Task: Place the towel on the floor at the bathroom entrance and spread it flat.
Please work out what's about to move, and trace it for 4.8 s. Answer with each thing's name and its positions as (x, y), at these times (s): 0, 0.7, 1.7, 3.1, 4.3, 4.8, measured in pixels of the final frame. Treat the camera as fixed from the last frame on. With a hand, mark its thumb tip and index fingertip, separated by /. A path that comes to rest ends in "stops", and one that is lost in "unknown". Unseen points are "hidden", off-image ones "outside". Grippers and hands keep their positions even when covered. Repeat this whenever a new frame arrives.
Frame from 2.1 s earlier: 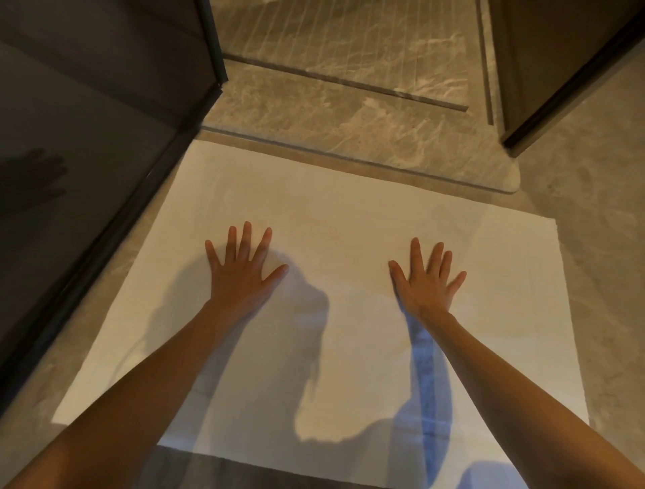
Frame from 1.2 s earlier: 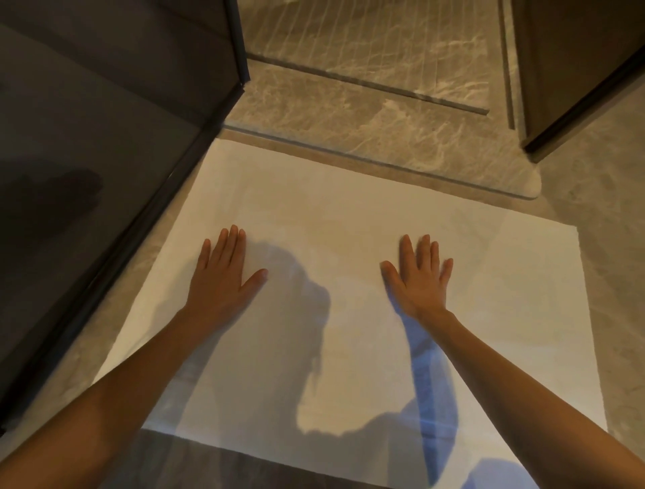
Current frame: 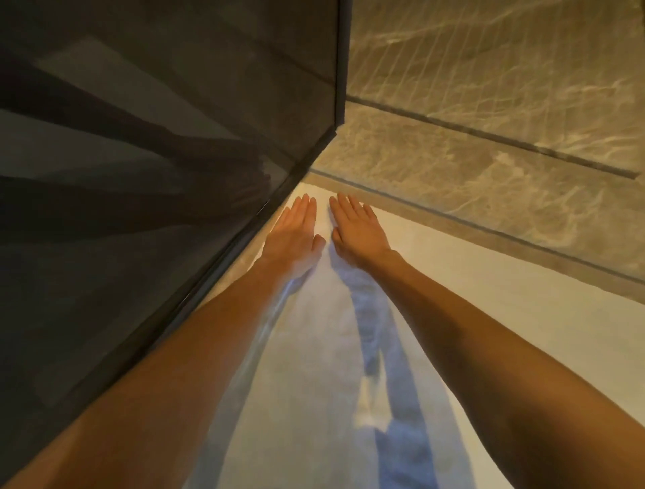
white rectangular towel: (494, 383) (499, 388) (494, 404) (466, 373) (463, 385) (486, 423)
left hand: (318, 233)/(310, 198) (324, 270)/(304, 230) (315, 335)/(291, 283) (194, 455)/(171, 394) (243, 461)/(213, 388) (249, 472)/(226, 399)
right hand: (333, 223)/(333, 195) (328, 259)/(334, 226) (393, 275)/(406, 240) (235, 387)/(239, 344) (237, 391)/(237, 343) (295, 412)/(295, 346)

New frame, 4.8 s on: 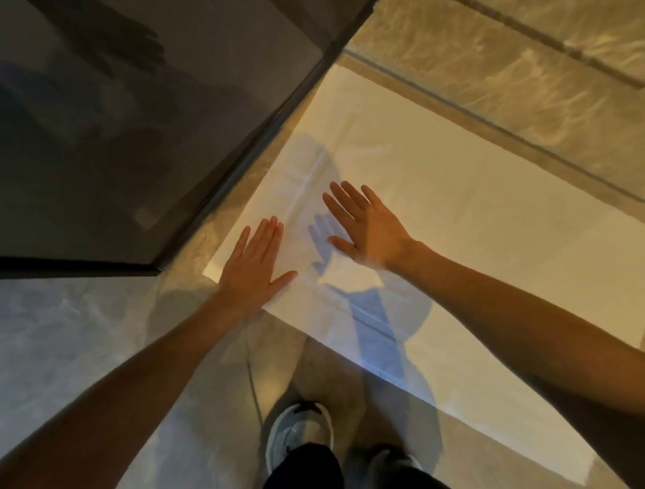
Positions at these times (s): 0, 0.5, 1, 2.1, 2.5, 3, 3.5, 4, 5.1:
white rectangular towel: (453, 257) (440, 269) (449, 275) (452, 272) (453, 272) (451, 267) (449, 267) (452, 273) (423, 245)
left hand: (296, 270)/(276, 232) (336, 310)/(319, 266) (335, 320)/(322, 265) (426, 358)/(423, 312) (423, 344)/(422, 297) (415, 312)/(413, 273) (440, 347)/(435, 308) (447, 362)/(456, 321) (552, 323)/(549, 284)
right hand: (330, 235)/(330, 197) (342, 315)/(344, 286) (400, 344)/(404, 314) (445, 369)/(454, 341) (474, 396)/(488, 366) (444, 325)/(458, 301) (457, 363)/(474, 341) (555, 428)/(584, 416) (583, 341)/(612, 325)

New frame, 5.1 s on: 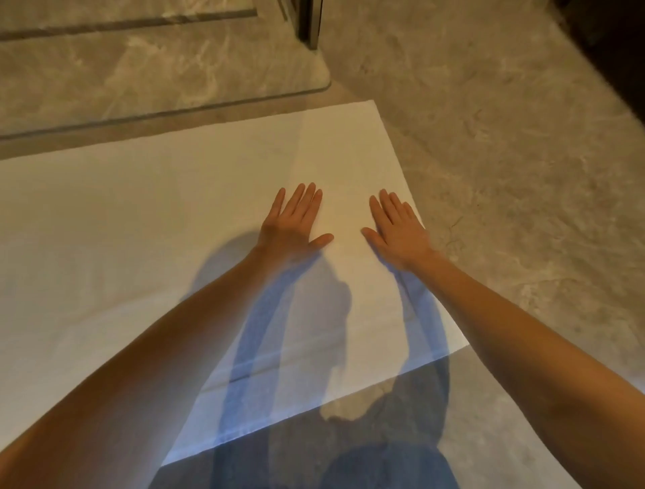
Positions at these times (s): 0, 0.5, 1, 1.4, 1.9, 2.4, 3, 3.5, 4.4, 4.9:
white rectangular towel: (156, 267) (167, 256) (159, 256) (184, 259) (207, 246) (204, 247) (202, 246) stops
left hand: (329, 235)/(310, 204) (313, 188)/(300, 148) (310, 188)/(299, 148) (322, 150)/(303, 119) (318, 147)/(299, 117) (299, 146)/(281, 112) (217, 166)/(194, 131) (128, 179)/(96, 149) (39, 187)/outside (72, 182)/(27, 162)
right hand: (364, 227)/(375, 196) (341, 180)/(354, 153) (378, 154)/(395, 129) (348, 147)/(359, 120) (334, 132)/(344, 107) (335, 120)/(356, 98) (238, 153)/(241, 128) (171, 173)/(172, 143) (303, 133)/(330, 114) (236, 153)/(258, 125)

